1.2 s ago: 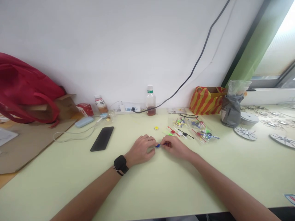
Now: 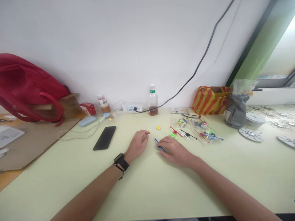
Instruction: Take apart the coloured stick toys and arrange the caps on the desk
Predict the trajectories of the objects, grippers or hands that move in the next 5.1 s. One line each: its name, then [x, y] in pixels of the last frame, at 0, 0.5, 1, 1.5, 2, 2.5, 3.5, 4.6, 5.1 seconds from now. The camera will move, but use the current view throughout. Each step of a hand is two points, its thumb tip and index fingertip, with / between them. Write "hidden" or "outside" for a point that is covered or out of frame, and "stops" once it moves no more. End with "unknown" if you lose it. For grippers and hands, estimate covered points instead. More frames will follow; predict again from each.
blue arrow stick toy: [159, 145] [177, 136] [178, 133] stops
yellow round cap: [159, 128] [159, 128] [159, 128] [150, 141] [140, 135] [149, 137] [155, 142] stops
yellow arrow stick: hidden hidden hidden hidden [147, 128] [149, 154] [151, 143] stops
left hand: [148, 136]/[151, 135] [149, 139]/[150, 135] [149, 140]/[146, 129] [153, 145]/[155, 134] [147, 134]/[137, 141] [153, 139]/[154, 136] [158, 147]/[159, 141] [157, 147]/[157, 143] [158, 147]/[157, 145]
right hand: [161, 153]/[156, 149] [177, 137]/[174, 138] [160, 146]/[157, 134] [152, 129]/[150, 125] [150, 131]/[149, 133] [161, 151]/[160, 152] [162, 142]/[162, 143] stops

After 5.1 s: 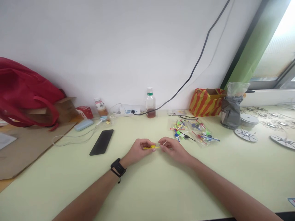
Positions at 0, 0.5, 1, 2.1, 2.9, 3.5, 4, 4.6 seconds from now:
yellow round cap: [153, 147] [155, 148] [157, 149] [156, 152] [155, 152] [155, 152] [154, 150] [154, 146]
yellow arrow stick: [151, 148] [153, 151] [155, 153] [154, 154] [153, 154] [153, 154] [152, 152] [154, 148]
right hand: [161, 146]/[159, 145] [160, 146]/[158, 146] [161, 147]/[158, 149] [161, 149]/[159, 152] [161, 150]/[159, 154] [160, 151]/[159, 154] [160, 148]/[157, 149] [160, 149]/[160, 152]

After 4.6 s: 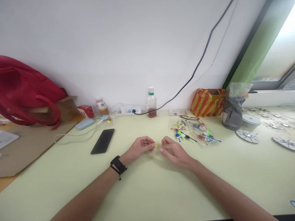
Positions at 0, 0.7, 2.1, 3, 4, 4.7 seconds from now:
blue arrow stick toy: [177, 135] [177, 135] [160, 151] [162, 154] stops
yellow round cap: [155, 146] [155, 146] [152, 151] [148, 148] [145, 146] [154, 147]
yellow arrow stick: [155, 148] [156, 148] [152, 155] [148, 149] [145, 146] [155, 146]
red arrow stick toy: [177, 130] [177, 130] [153, 147] [151, 150] [147, 153] [147, 153]
black arrow stick toy: [187, 137] [187, 137] [167, 145] [166, 147] [164, 147] [160, 147]
green arrow stick toy: [179, 133] [179, 133] [158, 147] [157, 150] [157, 150] [154, 155]
white arrow stick toy: [183, 135] [183, 135] [163, 145] [160, 146] [159, 147] [157, 151]
left hand: [156, 146]/[155, 145] [156, 148]/[151, 148] [157, 151]/[159, 141] [153, 140]/[151, 141] [147, 137]/[144, 145] [154, 144]/[155, 139]
right hand: [161, 150]/[161, 152] [162, 147]/[160, 144] [162, 151]/[160, 143] [164, 150]/[160, 148] [162, 156]/[158, 147] [162, 137]/[161, 135]

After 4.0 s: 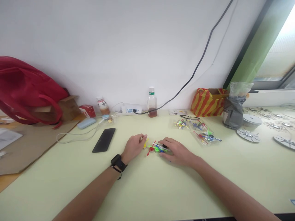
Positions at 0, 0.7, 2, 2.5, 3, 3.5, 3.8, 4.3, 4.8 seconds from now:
yellow round cap: [145, 145] [155, 145] stops
yellow arrow stick: [145, 145] [156, 144] stops
clear plastic bag: hidden [159, 139] [159, 124] [157, 130] [155, 126] [157, 127] [149, 116] [149, 112] [149, 111]
left hand: [147, 136]/[144, 144] [154, 143]/[155, 138] [158, 122]/[158, 122] [156, 123]/[156, 124] [151, 116]/[151, 115] [154, 122]/[155, 120] [145, 110]/[143, 113] [142, 107]/[143, 108] [140, 107]/[143, 105]
right hand: [162, 154]/[158, 146] [162, 136]/[161, 134] [161, 118]/[156, 115] [157, 114]/[155, 114] [159, 116]/[161, 118] [155, 115]/[157, 118] [152, 109]/[152, 109] [156, 108]/[156, 109] [157, 109]/[157, 110]

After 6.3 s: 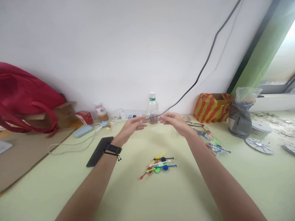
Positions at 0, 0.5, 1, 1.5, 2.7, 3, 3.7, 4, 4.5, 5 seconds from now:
yellow round cap: [158, 158] [158, 158] [158, 158] [158, 158] [158, 158] [158, 158] [158, 158] [158, 158] [162, 156] [166, 138]
yellow arrow stick: [159, 157] [159, 157] [159, 157] [159, 157] [159, 157] [159, 157] [159, 157] [159, 157] [164, 155] [166, 138]
black arrow stick toy: [163, 160] [163, 160] [163, 160] [163, 160] [163, 160] [163, 160] [163, 160] [163, 160] [166, 157] [167, 142]
clear plastic bag: [153, 122] [151, 121] [153, 129] [152, 131] [158, 131] [156, 130] [143, 125] [143, 125] [144, 129] [145, 130]
left hand: [145, 120]/[147, 118] [146, 119]/[149, 116] [139, 114]/[158, 123] [138, 115]/[157, 126] [158, 139]/[165, 122] [156, 138]/[161, 123] [144, 126]/[142, 118] [146, 127]/[145, 119] [148, 133]/[149, 123] [147, 135]/[149, 125]
right hand: [161, 116]/[160, 119] [161, 121]/[154, 119] [173, 124]/[147, 126] [167, 121]/[143, 130] [162, 111]/[152, 124] [157, 113]/[149, 126] [170, 117]/[165, 119] [155, 140]/[155, 144] [159, 161]/[158, 159] [165, 137]/[165, 136]

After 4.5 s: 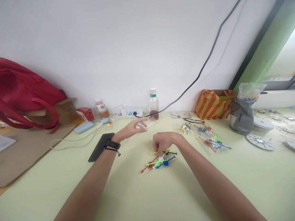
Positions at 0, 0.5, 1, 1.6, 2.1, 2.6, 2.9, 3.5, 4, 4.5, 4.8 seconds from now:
yellow round cap: [162, 152] [166, 134] [163, 110] [159, 115] [159, 118] [152, 132] [149, 133] [145, 131] [146, 133] [149, 135] [149, 135]
yellow arrow stick: [164, 151] [166, 134] [165, 108] [159, 115] [159, 118] [152, 132] [149, 133] [145, 131] [147, 133] [149, 134] [149, 135]
red arrow stick toy: [150, 165] [150, 165] [150, 165] [150, 165] [150, 165] [150, 165] [150, 165] [150, 164] [154, 130] [154, 122] [151, 130]
black arrow stick toy: [166, 153] [167, 138] [160, 114] [149, 139] [147, 137] [148, 137] [147, 137] [144, 134] [145, 137] [146, 138] [147, 139]
clear plastic bag: [144, 125] [145, 126] [149, 128] [151, 129] [152, 128] [152, 128] [151, 129] [146, 128] [147, 130] [150, 130] [150, 132]
left hand: [148, 129]/[149, 119] [147, 132]/[149, 122] [150, 129]/[156, 126] [150, 127]/[159, 127] [152, 128]/[160, 127] [153, 129]/[161, 126] [149, 126]/[157, 124] [143, 119]/[151, 120] [147, 124]/[154, 124] [149, 127]/[158, 127] [150, 127]/[159, 129]
right hand: [159, 157]/[158, 155] [165, 133]/[165, 133] [165, 109]/[166, 110] [159, 113]/[160, 115] [161, 110]/[162, 112] [157, 115]/[159, 119] [163, 114]/[164, 117] [157, 163]/[156, 161] [160, 126]/[160, 128] [160, 118]/[159, 121] [156, 125]/[151, 128]

